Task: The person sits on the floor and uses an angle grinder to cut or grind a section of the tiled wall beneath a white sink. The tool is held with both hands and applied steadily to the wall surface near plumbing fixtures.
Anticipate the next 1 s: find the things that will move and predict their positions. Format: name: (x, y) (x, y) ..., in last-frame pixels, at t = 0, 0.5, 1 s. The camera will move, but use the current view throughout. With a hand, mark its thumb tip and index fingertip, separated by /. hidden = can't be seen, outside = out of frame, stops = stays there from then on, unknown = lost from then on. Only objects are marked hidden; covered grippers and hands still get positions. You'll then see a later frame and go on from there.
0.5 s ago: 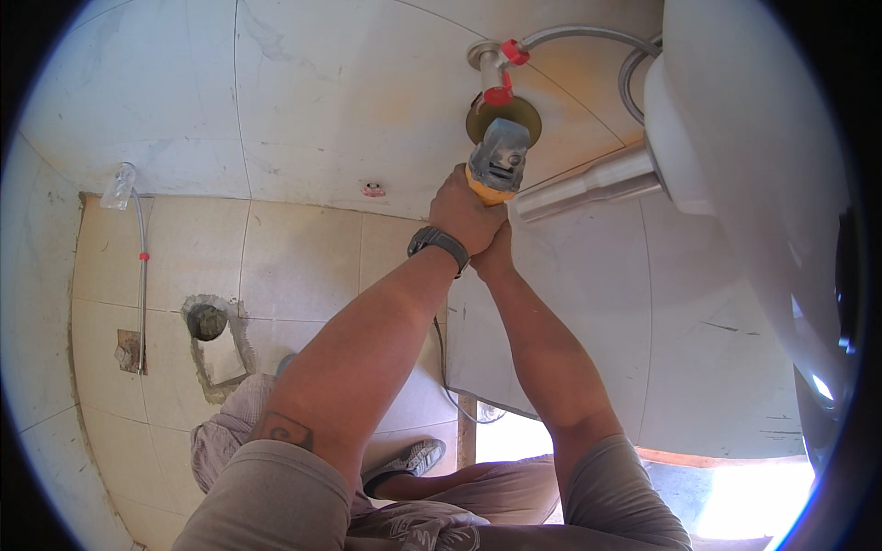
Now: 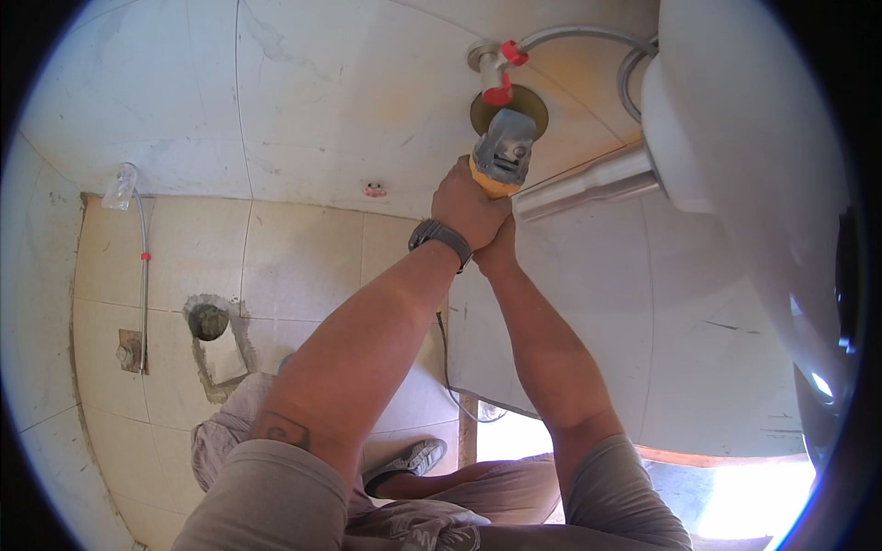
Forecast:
yellow and grey angle grinder: (500, 154) (488, 173) (479, 163)
left hand: (515, 200)/(475, 170) (495, 215)/(463, 188) (493, 206)/(459, 185)
right hand: (451, 222)/(473, 193) (442, 238)/(462, 209) (442, 234)/(458, 204)

